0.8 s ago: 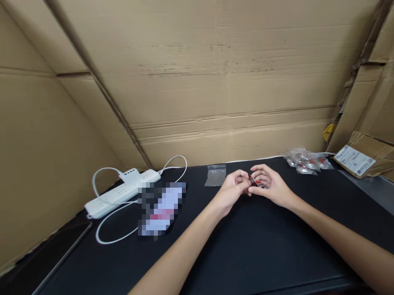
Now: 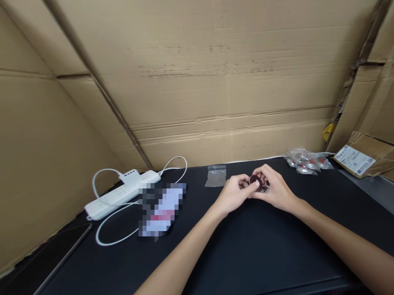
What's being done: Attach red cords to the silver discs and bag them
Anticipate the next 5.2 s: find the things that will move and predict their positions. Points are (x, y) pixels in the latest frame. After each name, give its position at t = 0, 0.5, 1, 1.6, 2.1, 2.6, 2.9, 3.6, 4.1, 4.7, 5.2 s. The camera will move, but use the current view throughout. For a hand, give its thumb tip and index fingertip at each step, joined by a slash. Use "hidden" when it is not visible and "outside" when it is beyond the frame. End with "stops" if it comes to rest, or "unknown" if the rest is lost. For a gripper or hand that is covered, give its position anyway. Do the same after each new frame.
silver disc: (254, 181) (239, 186) (239, 188) (244, 189) (254, 183) (250, 177) (252, 177) (253, 177) (257, 180) (251, 177) (256, 179)
silver disc: (262, 186) (264, 190) (264, 190) (264, 190) (260, 188) (252, 178) (253, 178) (254, 177) (257, 180) (252, 177) (256, 179)
red cord: (261, 180) (258, 181) (259, 176) (267, 180) (263, 177) (260, 173) (254, 178) (255, 180) (261, 179) (255, 178) (251, 179)
left hand: (259, 182)/(257, 188) (242, 186)/(242, 184) (242, 188)/(240, 182) (251, 186)/(250, 184) (257, 187)/(261, 186) (254, 180)/(251, 179) (258, 183)/(254, 179) (257, 185)/(255, 181) (258, 186)/(261, 181) (254, 178)/(252, 182) (251, 178)/(250, 183)
right hand: (249, 195)/(253, 179) (262, 176)/(260, 180) (263, 178)/(262, 179) (264, 184)/(263, 186) (256, 182)/(257, 182) (262, 174)/(259, 174) (258, 178)/(252, 179) (259, 181)/(254, 184) (261, 180)/(256, 183) (253, 182)/(252, 182) (252, 189)/(255, 177)

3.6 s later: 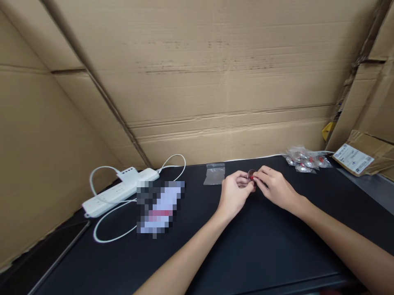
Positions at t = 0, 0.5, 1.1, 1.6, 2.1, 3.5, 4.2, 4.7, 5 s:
red cord: (253, 178) (260, 177) (254, 176) (249, 177) (252, 180) (254, 165) (250, 172) (254, 176) (256, 175)
left hand: (256, 183)/(254, 179) (256, 184)/(259, 179) (252, 176)/(250, 180) (250, 176)/(249, 181) (244, 176)/(247, 179) (246, 171)/(250, 170) (246, 170)/(248, 170) (252, 174)/(251, 174) (255, 175)/(251, 173)
right hand: (258, 179)/(252, 182) (259, 178)/(254, 181) (252, 180)/(250, 180) (251, 187)/(254, 175) (254, 183)/(248, 179) (254, 178)/(245, 165) (253, 177)/(246, 163) (256, 172)/(257, 174) (257, 172)/(261, 177)

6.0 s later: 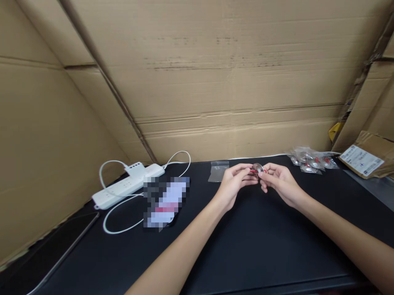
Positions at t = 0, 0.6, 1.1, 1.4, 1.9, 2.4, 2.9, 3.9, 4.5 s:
silver disc: (257, 170) (261, 169) (260, 176) (260, 177) (258, 182) (257, 176) (251, 174) (251, 178) (250, 177)
left hand: (254, 168)/(255, 167) (259, 171)/(255, 167) (258, 174)/(260, 175) (260, 176)/(261, 176) (262, 179)/(262, 176) (260, 174)/(257, 167) (253, 170)/(254, 170) (256, 175)/(259, 173) (254, 177)/(258, 176)
right hand: (259, 174)/(263, 175) (264, 170)/(265, 172) (260, 176)/(263, 178) (260, 179)/(262, 180) (260, 176)/(265, 181) (264, 171)/(268, 179) (267, 165)/(266, 171) (257, 179)/(258, 175) (256, 180)/(258, 177)

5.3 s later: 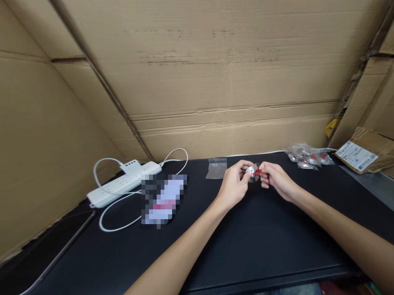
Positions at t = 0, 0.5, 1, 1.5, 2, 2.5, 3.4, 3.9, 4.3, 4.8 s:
left hand: (254, 172)/(257, 167) (255, 169)/(256, 168) (255, 169)/(255, 168) (254, 167)/(258, 167) (256, 169)/(253, 164) (257, 171)/(253, 163) (257, 170)/(255, 164) (252, 168)/(255, 164) (253, 169)/(255, 164) (254, 164)/(260, 176)
right hand: (259, 171)/(264, 174) (261, 170)/(267, 174) (263, 173)/(265, 176) (262, 174)/(262, 175) (261, 170)/(262, 174) (257, 168)/(258, 173) (254, 168)/(257, 173) (253, 173)/(256, 174) (254, 174)/(256, 175) (259, 180)/(256, 179)

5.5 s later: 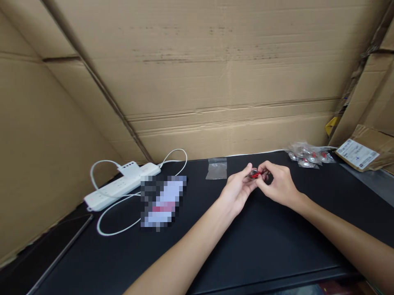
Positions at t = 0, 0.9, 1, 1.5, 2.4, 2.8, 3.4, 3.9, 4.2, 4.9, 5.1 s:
silver disc: (254, 173) (255, 170) (254, 170) (260, 162) (255, 181) (254, 190) (247, 176) (256, 178) (263, 181) stops
silver disc: (255, 175) (256, 171) (254, 172) (261, 164) (256, 182) (254, 191) (248, 177) (257, 179) (264, 181) stops
red cord: (257, 175) (261, 171) (259, 171) (265, 164) (255, 183) (254, 189) (250, 173) (256, 178) (261, 176) (262, 178) (263, 180)
small clear zip bag: (217, 169) (219, 169) (224, 170) (245, 173) (252, 186) (256, 188) (253, 171) (255, 174) (261, 176) stops
left hand: (252, 163)/(257, 170) (217, 171)/(207, 172) (219, 174)/(216, 170) (246, 167)/(248, 166) (261, 176)/(261, 171) (263, 175)/(261, 171) (246, 160)/(249, 158) (253, 165)/(252, 166) (253, 162)/(253, 158) (253, 168)/(255, 166) (255, 169)/(255, 166)
right hand: (261, 177)/(259, 176) (263, 173)/(263, 171) (262, 173)/(262, 171) (267, 166)/(268, 165) (256, 185)/(254, 183) (257, 183)/(254, 184) (254, 173)/(252, 176) (261, 167)/(260, 168) (266, 160)/(263, 156) (263, 165)/(262, 156) (260, 171)/(260, 172)

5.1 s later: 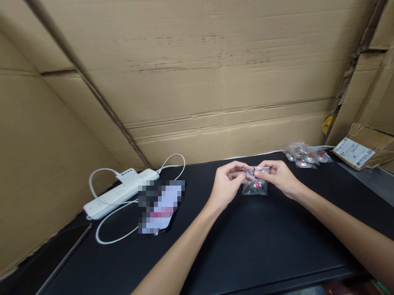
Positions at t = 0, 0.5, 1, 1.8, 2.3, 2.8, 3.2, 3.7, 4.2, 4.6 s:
red cord: (259, 184) (258, 187) (251, 188) hidden hidden hidden hidden hidden hidden hidden
small clear zip bag: (254, 181) (255, 185) (249, 186) (225, 175) (234, 165) (234, 164) (234, 162) hidden hidden hidden
pile of bagged silver discs: (306, 155) (306, 155) (306, 155) (300, 154) (249, 160) (246, 159) (248, 157) (247, 159) (246, 162) (246, 165)
left hand: (250, 173)/(251, 169) (257, 177)/(256, 182) (249, 176)/(250, 181) (239, 182)/(235, 170) (249, 162)/(238, 153) (252, 169)/(246, 155) (252, 163)/(245, 151) (251, 168)/(252, 170) (247, 170)/(246, 168) (244, 167)/(247, 167)
right hand: (255, 174)/(256, 175) (254, 179)/(254, 178) (256, 176)/(257, 176) (296, 155)/(302, 149) (251, 158)/(250, 152) (256, 171)/(251, 161) (257, 164)/(253, 153) (252, 179)/(252, 156) (256, 165)/(258, 171) (260, 165)/(256, 159)

